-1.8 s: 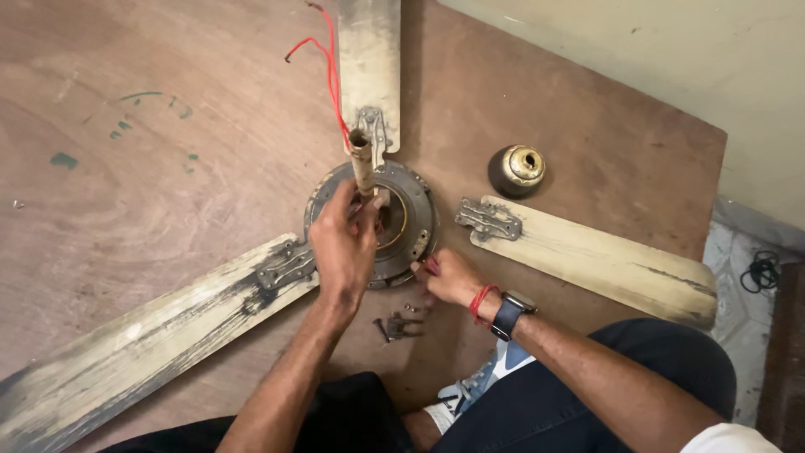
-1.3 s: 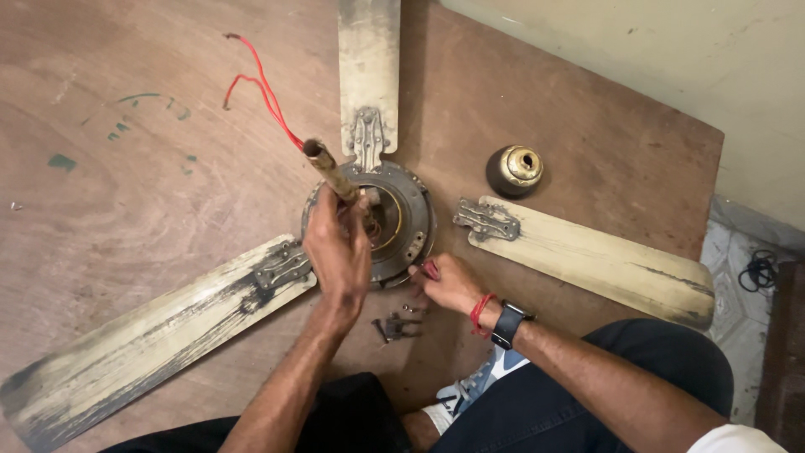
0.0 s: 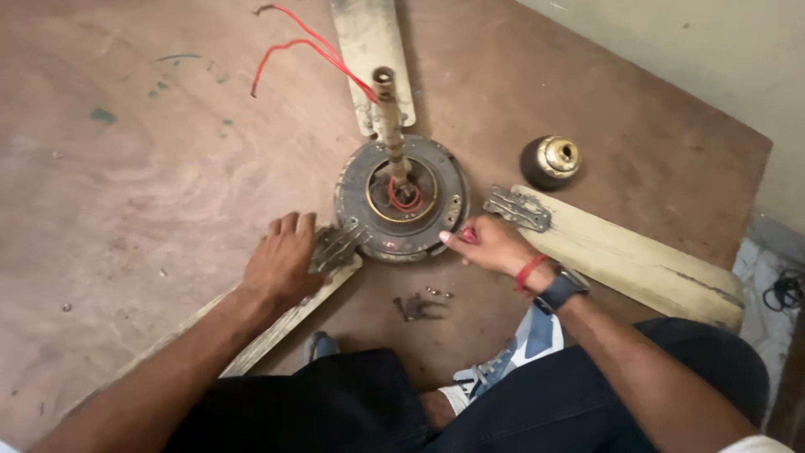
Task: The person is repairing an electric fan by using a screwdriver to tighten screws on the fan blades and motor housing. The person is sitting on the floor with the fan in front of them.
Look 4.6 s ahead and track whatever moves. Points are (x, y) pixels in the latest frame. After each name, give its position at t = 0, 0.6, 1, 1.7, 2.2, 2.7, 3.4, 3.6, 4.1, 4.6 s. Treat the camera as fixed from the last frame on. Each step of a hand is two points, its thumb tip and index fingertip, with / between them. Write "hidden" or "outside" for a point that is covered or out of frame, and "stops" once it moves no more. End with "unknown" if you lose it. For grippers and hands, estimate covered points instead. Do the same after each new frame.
ceiling fan with two blades and downrod: (400, 199) (408, 192) (410, 196) (411, 199) (410, 201) (407, 201) (410, 201) (408, 199) (407, 182) (409, 182)
red-handled screwdriver: (467, 235) (402, 186) (396, 188) (395, 196) (398, 194) (395, 196) (385, 202) (383, 203) (379, 217) (382, 214)
left hand: (326, 281)/(312, 221) (334, 320)/(298, 235) (364, 305)/(324, 229) (348, 275)/(323, 224) (349, 273)/(323, 224) (352, 282)/(320, 223) (350, 276)/(321, 221) (358, 281)/(322, 222) (345, 268)/(318, 217) (349, 276)/(318, 217)
right hand: (446, 237)/(473, 255) (392, 188)/(391, 163) (387, 193)/(385, 168) (390, 206)/(376, 171) (392, 202)/(386, 167) (389, 207)/(381, 170) (379, 214)/(362, 170) (376, 218)/(368, 187) (375, 233)/(366, 202) (381, 227)/(369, 196)

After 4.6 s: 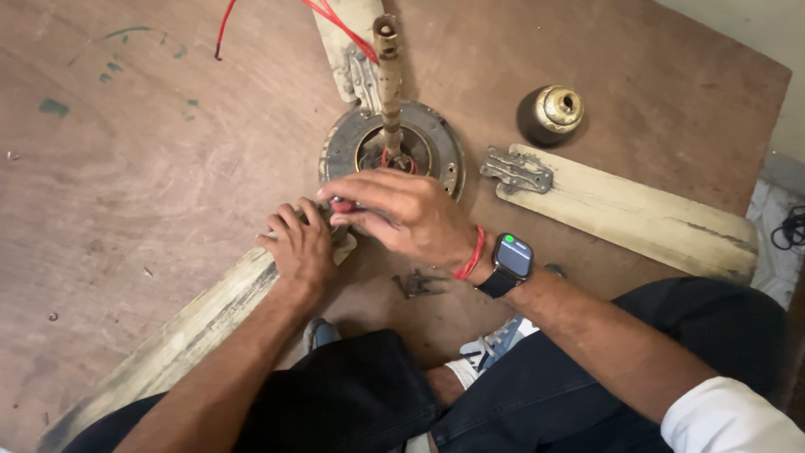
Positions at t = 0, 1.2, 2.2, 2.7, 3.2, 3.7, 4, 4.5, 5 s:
ceiling fan with two blades and downrod: (392, 157) (391, 171) stops

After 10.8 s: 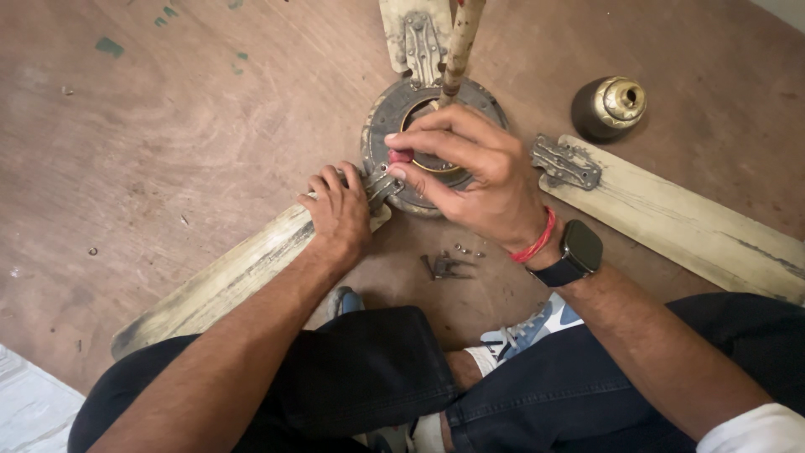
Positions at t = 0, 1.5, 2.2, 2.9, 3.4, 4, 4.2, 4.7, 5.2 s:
right hand: (396, 170)/(393, 141) (400, 167)/(396, 144) (396, 168)/(393, 146) (399, 163)/(393, 136) (403, 160)/(397, 133) (408, 159)/(400, 136) (410, 155)/(401, 137) stops

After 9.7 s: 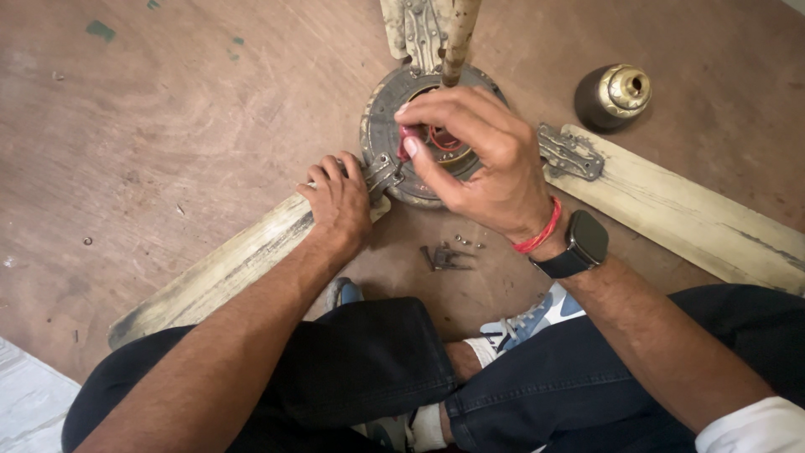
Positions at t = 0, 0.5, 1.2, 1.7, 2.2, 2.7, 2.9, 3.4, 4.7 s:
right hand: (411, 140)/(404, 121) (411, 140)/(405, 118) (408, 145)/(402, 119) (406, 144)/(401, 117) (408, 142)/(399, 117) (408, 143)/(402, 118) (405, 143)/(399, 124) (404, 144)/(400, 125) (396, 152)/(394, 128)

